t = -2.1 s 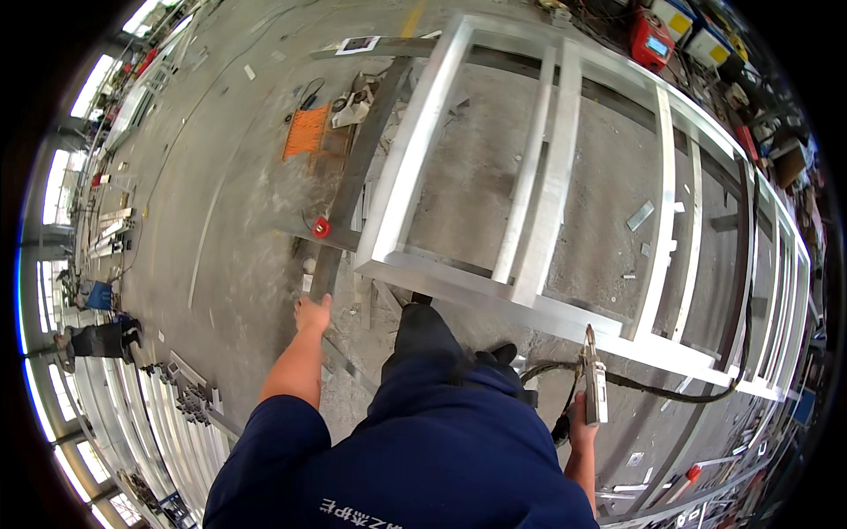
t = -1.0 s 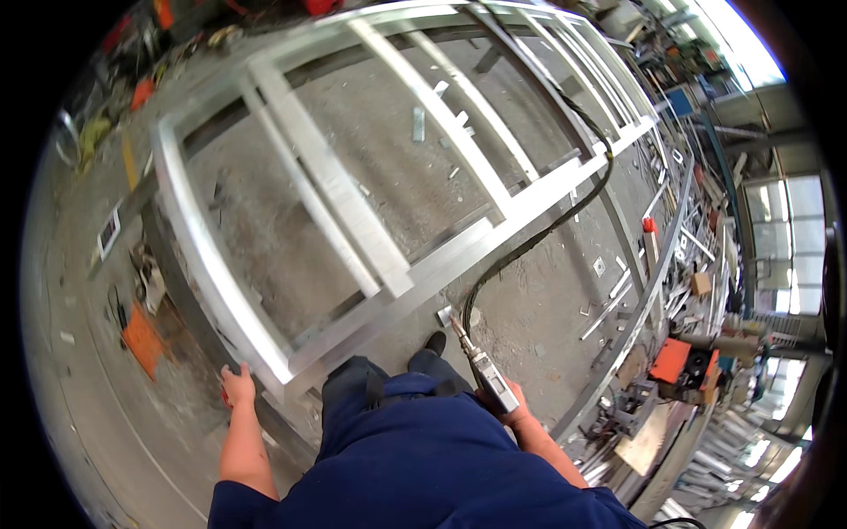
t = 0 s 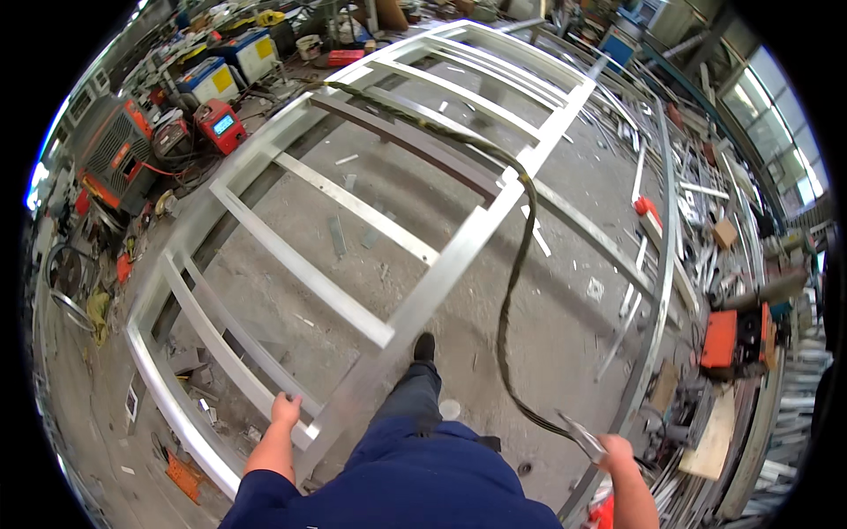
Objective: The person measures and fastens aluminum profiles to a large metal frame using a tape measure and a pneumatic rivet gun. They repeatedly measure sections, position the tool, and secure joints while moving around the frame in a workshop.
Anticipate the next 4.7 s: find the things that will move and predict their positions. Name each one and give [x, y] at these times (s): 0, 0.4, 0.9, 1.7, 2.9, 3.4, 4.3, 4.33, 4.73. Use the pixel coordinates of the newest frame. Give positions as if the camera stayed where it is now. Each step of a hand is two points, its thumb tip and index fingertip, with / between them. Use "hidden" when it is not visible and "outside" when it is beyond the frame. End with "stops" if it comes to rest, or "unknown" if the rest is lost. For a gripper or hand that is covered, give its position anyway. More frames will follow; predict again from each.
silver and black gun tool with sleeved hose: [589, 443] [633, 328] [583, 185] [470, 101] [467, 70] [471, 81] [560, 108] [561, 111] [551, 126]
left hand: [300, 396]/[290, 397] [339, 297]/[329, 299] [314, 327]/[311, 343] [532, 140]/[530, 143] [535, 116]/[536, 123] [536, 122]/[535, 128] [609, 137]/[603, 149] [608, 145]/[598, 157] [508, 198]/[490, 207]
right hand: [593, 460]/[598, 449] [628, 350]/[637, 347] [571, 201]/[576, 199] [497, 95]/[483, 90] [574, 268]/[575, 270] [699, 181]/[708, 177] [585, 115]/[566, 116] [583, 119]/[565, 120] [563, 139]/[561, 139]

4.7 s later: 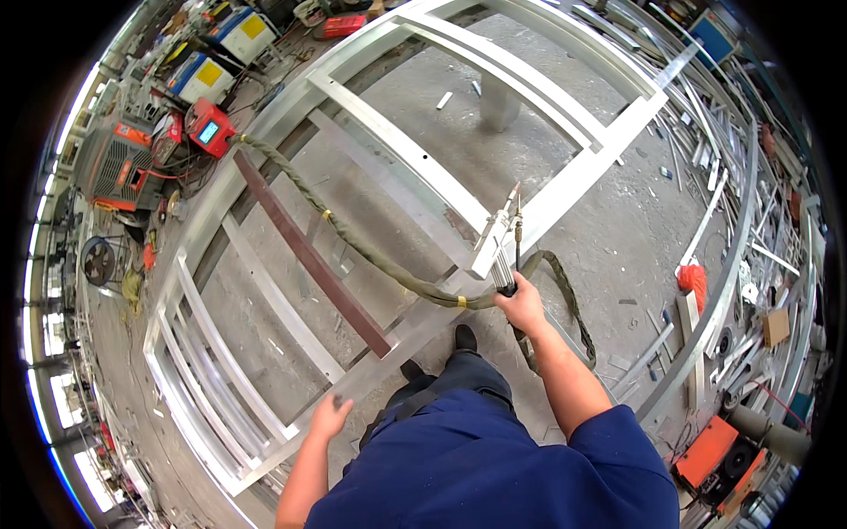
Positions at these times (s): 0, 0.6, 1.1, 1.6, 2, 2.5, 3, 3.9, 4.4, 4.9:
silver and black gun tool with sleeved hose: [496, 251] [415, 240] [424, 233] [427, 235] [427, 245] [427, 245] [427, 245] [427, 245] [427, 245] hidden
left hand: [353, 404]/[341, 398] [368, 471]/[370, 473] [386, 497]/[389, 500] [394, 503]/[397, 505] [367, 497]/[370, 500] [374, 510]/[382, 512] [387, 527]/outside [281, 494]/[288, 495] [291, 500]/[296, 500] outside
right hand: [496, 298]/[502, 284] [429, 265]/[436, 259] [433, 256]/[442, 248] [432, 256]/[451, 234] [416, 323]/[425, 299] [388, 404]/[396, 384] [301, 408]/[304, 392] [341, 444]/[352, 434] [368, 442]/[376, 434] [308, 426]/[315, 419]

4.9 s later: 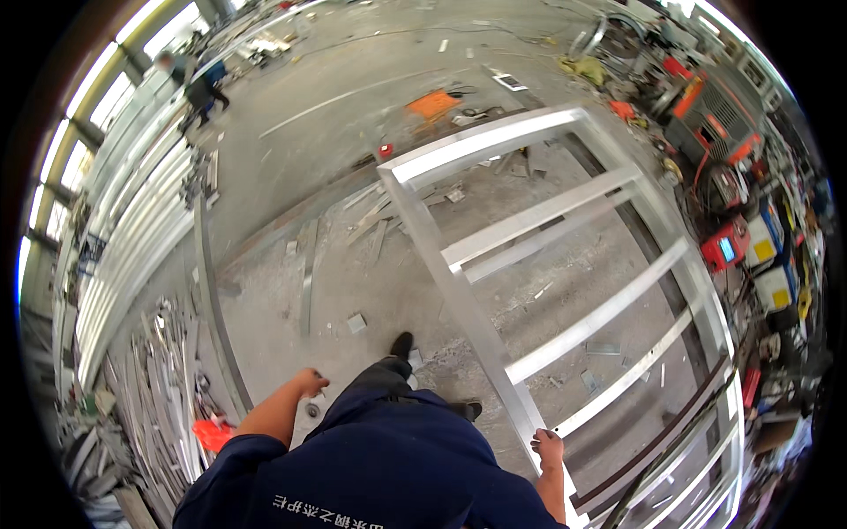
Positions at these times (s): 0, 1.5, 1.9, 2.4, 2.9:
left hand: [332, 382]/[324, 385] [254, 247]/[254, 259] [262, 182]/[261, 190] [267, 114]/[267, 118] [292, 84]/[291, 89]
right hand: [539, 432]/[537, 433] [350, 126]/[356, 127] [361, 112]/[369, 115] [358, 90]/[365, 94] [386, 13]/[391, 12]

